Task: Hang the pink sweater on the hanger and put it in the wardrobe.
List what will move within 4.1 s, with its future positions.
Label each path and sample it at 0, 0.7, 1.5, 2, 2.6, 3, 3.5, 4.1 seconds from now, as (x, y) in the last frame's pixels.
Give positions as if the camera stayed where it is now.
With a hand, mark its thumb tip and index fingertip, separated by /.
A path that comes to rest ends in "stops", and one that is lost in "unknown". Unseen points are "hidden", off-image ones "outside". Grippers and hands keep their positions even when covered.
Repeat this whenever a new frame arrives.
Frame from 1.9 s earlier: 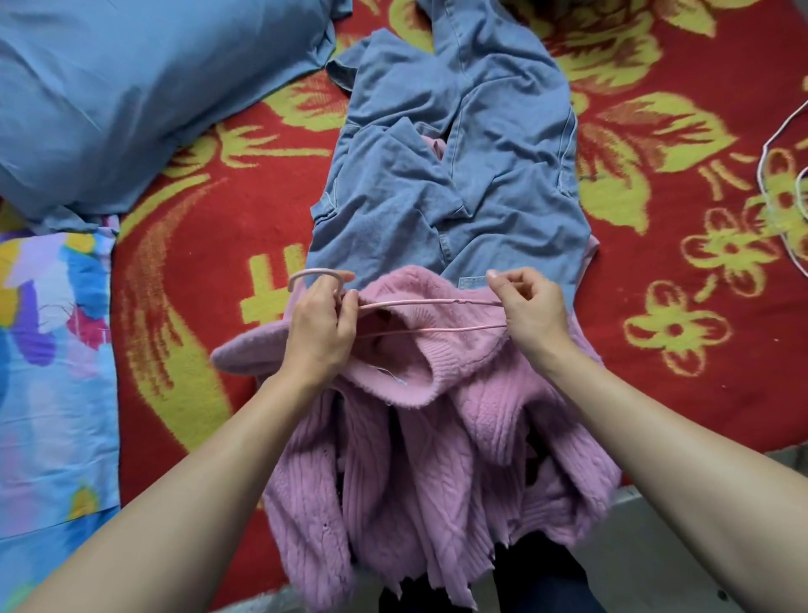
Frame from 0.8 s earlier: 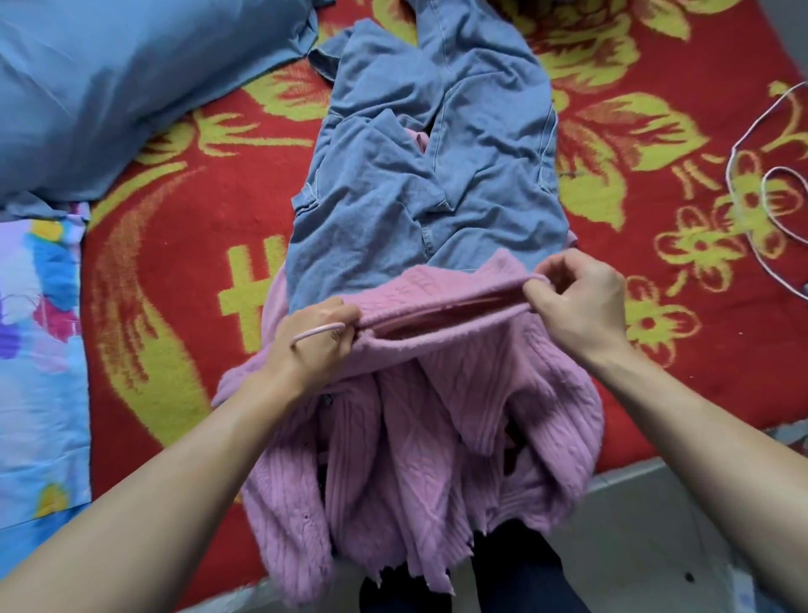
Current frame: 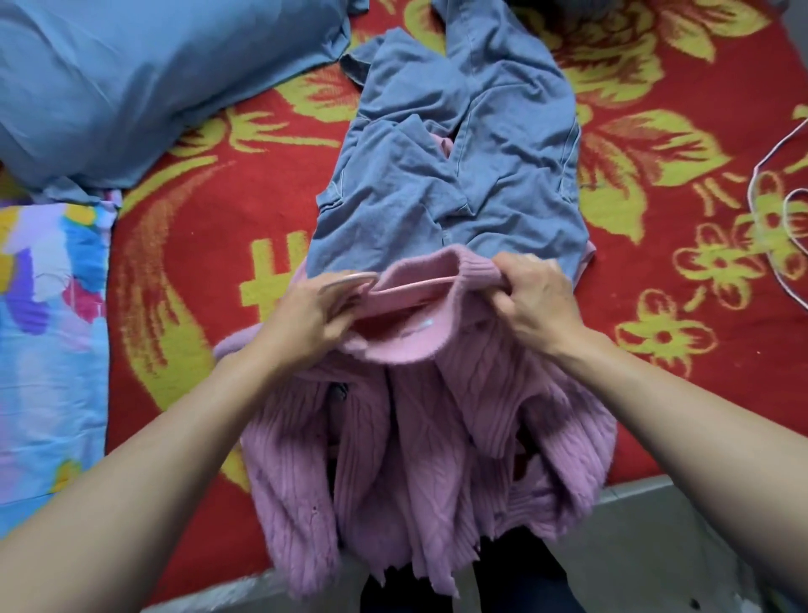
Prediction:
light pink hanger: (385, 289) (405, 236) hidden hidden hidden hidden hidden hidden
left hand: (358, 312)/(369, 289) (282, 229)/(276, 277) unknown
right hand: (487, 288)/(498, 287) (436, 238)/(464, 250) unknown

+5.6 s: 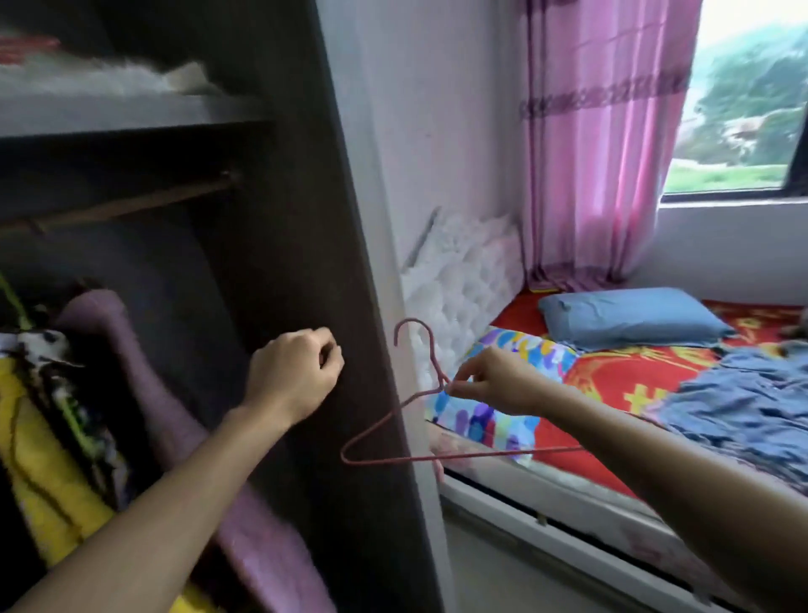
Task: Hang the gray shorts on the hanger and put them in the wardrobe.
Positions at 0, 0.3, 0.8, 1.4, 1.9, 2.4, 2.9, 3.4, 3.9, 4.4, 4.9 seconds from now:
gray denim shorts: (745, 404) (745, 404) (745, 404) (745, 404) (745, 404) (770, 405) (772, 379) (748, 280) (768, 195) outside (762, 408)
coral wire hanger: (439, 389) (686, 406) outside outside outside outside stops
left hand: (337, 346)/(332, 354) (534, 405)/(522, 419) (674, 402)/(668, 409) (723, 399)/(716, 403) (708, 426)/(704, 429) (688, 456)/(687, 445) (718, 433)/(695, 439) (666, 295)/(660, 300) (675, 146)/(681, 142) (708, 250)/(709, 254) (684, 382)/(688, 384)
right hand: (444, 388)/(457, 397) (709, 408)/(726, 421) outside outside outside (782, 487)/(774, 466) outside outside outside outside outside

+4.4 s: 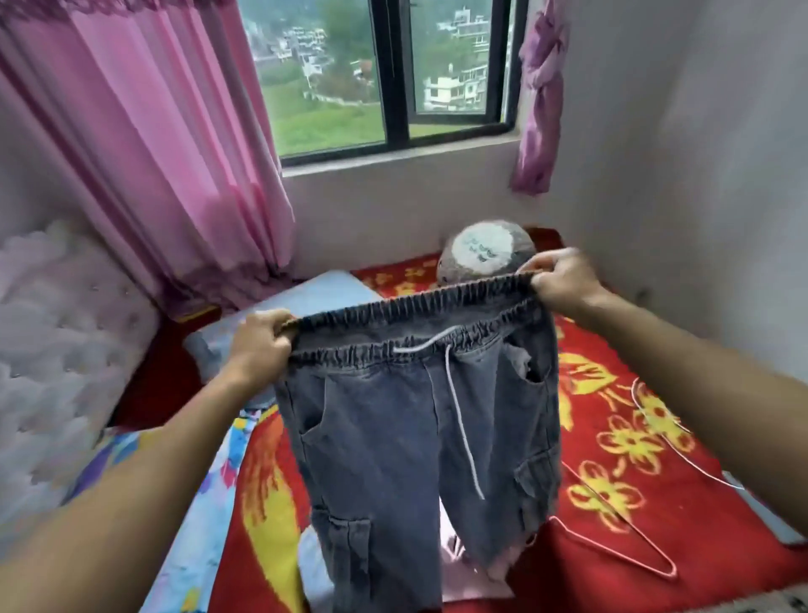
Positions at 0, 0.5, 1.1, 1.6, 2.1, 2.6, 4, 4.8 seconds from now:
gray denim shorts: (423, 430) (437, 513) (447, 528) (454, 519) (449, 522) (443, 528) (439, 512) (444, 524)
coral wire hanger: (562, 526) (562, 526) (587, 529) (575, 474) (583, 449) (503, 447) (450, 538) (422, 507)
left hand: (293, 331)/(298, 334) (357, 485)/(361, 493) (360, 477)/(360, 495) (396, 470)/(394, 483) (388, 478)/(387, 490) (389, 484)/(390, 491) (391, 472)/(389, 486) (416, 471)/(403, 481)
right hand: (533, 284)/(516, 285) (500, 443)/(502, 445) (571, 531)/(585, 532) (572, 461)/(576, 465) (576, 459)/(576, 467) (485, 434)/(493, 422) (467, 492)/(495, 514) (534, 502)/(536, 500)

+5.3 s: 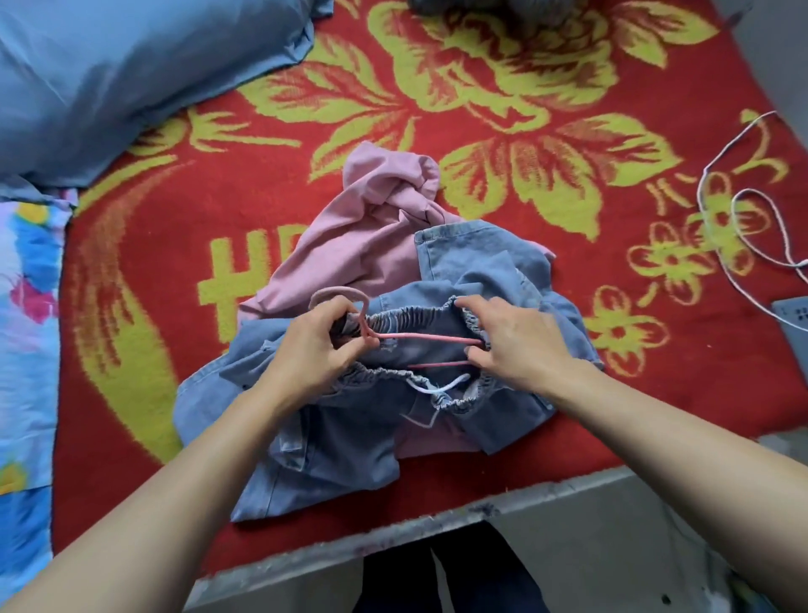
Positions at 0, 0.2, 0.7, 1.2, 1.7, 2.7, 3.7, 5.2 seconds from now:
gray denim shorts: (404, 386) (395, 383) (395, 389) (352, 324) hidden hidden hidden hidden
coral wire hanger: (376, 335) (353, 333) (389, 305) outside hidden hidden hidden hidden
left hand: (375, 341)/(359, 335) (313, 346)/(331, 324) (291, 382)/(294, 371) outside unknown
right hand: (467, 349)/(459, 304) (460, 335)/(459, 325) (501, 316)/(501, 315) outside unknown

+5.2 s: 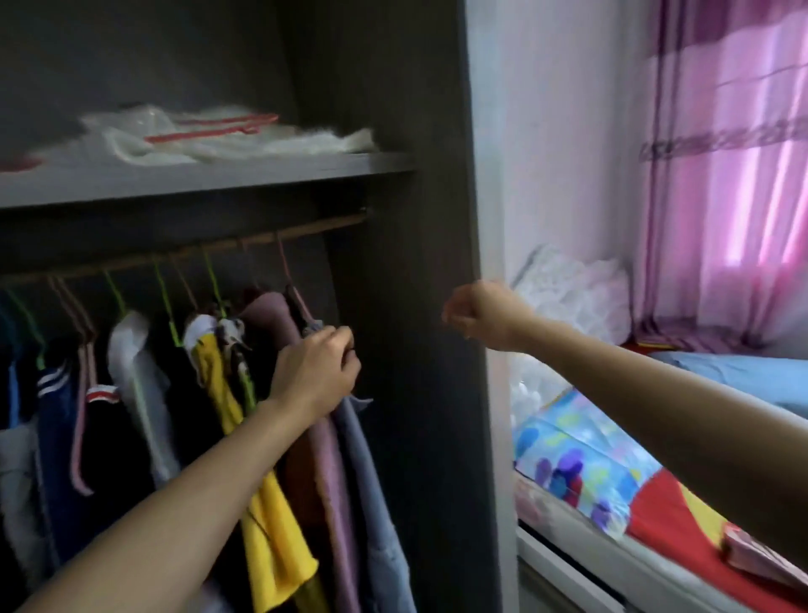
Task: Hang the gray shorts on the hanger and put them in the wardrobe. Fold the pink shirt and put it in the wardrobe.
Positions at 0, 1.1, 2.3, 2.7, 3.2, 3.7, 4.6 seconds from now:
pink button shirt: (764, 559) (764, 559) outside outside outside outside outside
left hand: (358, 346)/(353, 348) outside outside outside outside outside outside
right hand: (454, 319)/(447, 324) outside outside outside outside outside outside

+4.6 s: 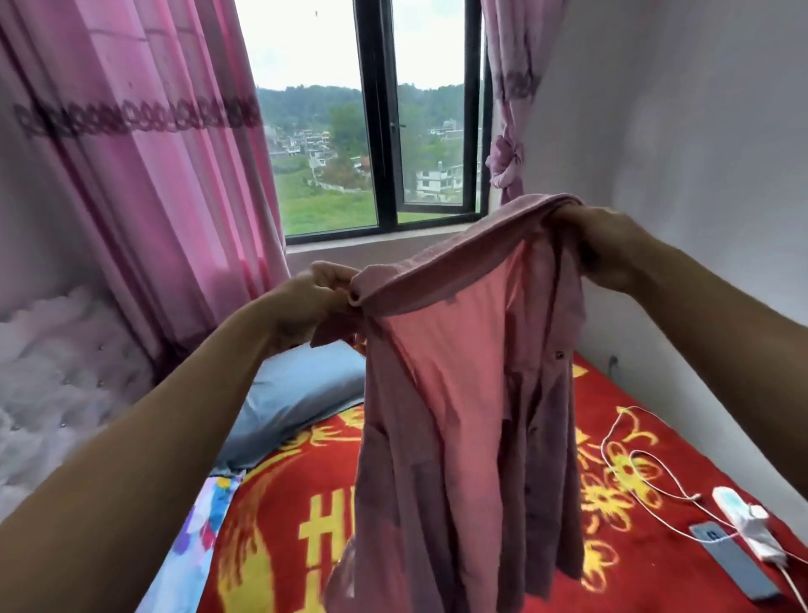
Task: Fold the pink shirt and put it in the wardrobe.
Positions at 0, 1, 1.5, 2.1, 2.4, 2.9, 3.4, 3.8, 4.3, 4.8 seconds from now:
pink button shirt: (467, 404) (412, 446) (392, 437) (469, 376) (508, 370) (487, 395) (410, 455) (430, 527) outside (441, 476)
left hand: (366, 318)/(383, 308) (339, 353)/(360, 345) (325, 342)/(336, 330) (432, 410)/(431, 413) (492, 397)/(480, 389) (416, 293)/(410, 302) (366, 356)/(332, 337) (156, 457)/(151, 456) (106, 515)/(117, 474) (329, 393)/(318, 408)
right hand: (541, 215)/(530, 218) (447, 417)/(448, 397) (390, 369)/(389, 374) (471, 247)/(477, 265) (518, 250)/(516, 267) (533, 370)/(532, 364) (451, 347)/(450, 356) (492, 294)/(489, 314) (627, 252)/(596, 246) (484, 330)/(485, 332)

